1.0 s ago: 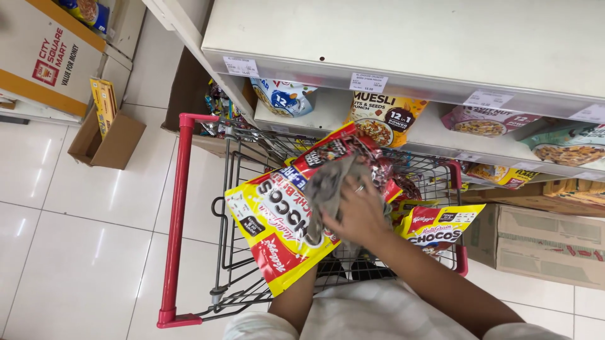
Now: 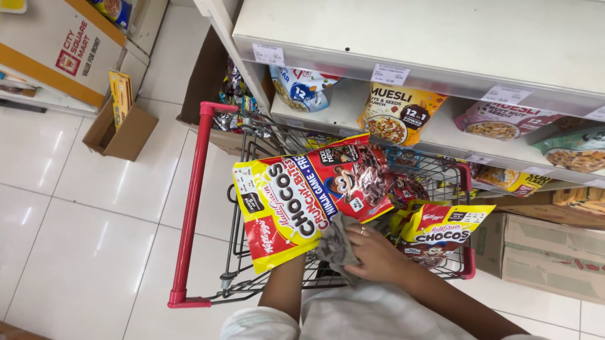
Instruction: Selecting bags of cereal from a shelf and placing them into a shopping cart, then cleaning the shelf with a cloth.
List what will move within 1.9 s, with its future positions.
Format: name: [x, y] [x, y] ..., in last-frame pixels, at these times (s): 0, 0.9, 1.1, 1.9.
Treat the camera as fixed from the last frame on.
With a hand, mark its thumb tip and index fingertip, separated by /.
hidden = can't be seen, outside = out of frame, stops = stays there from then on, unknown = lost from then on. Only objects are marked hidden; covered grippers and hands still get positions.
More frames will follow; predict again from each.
yellow and red Chocos Crunchy Bites cereal bag: [312, 198] [374, 207] [401, 171] outside
grey cloth: [337, 247] hidden hidden [396, 252]
left hand: [277, 206]/[308, 192] [301, 176]/[344, 169] [300, 180]/[345, 174] [421, 87]/[419, 55]
right hand: [345, 271]/[340, 250] [403, 224]/[400, 196] [431, 196]/[431, 174] [526, 93]/[579, 15]

